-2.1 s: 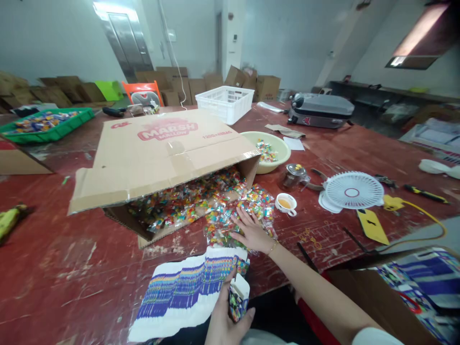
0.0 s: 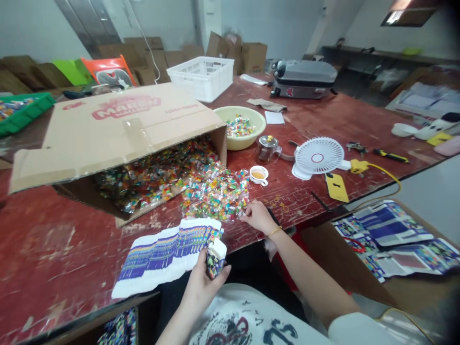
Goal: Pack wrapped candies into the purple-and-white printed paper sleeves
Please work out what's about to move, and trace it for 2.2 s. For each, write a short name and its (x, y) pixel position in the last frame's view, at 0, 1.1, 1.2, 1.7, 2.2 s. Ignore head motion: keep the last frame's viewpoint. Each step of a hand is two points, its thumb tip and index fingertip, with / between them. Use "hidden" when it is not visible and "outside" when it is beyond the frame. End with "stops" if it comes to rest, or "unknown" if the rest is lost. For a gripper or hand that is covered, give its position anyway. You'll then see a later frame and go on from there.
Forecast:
purple-and-white printed paper sleeve: (216, 258) outside outside outside outside
clear packet of colorful candies: (244, 212) outside outside hidden hidden
left hand: (228, 266)/(217, 255) outside/(203, 331) outside/(204, 340) outside outside/(186, 337)
right hand: (241, 219)/(247, 217) outside outside outside outside

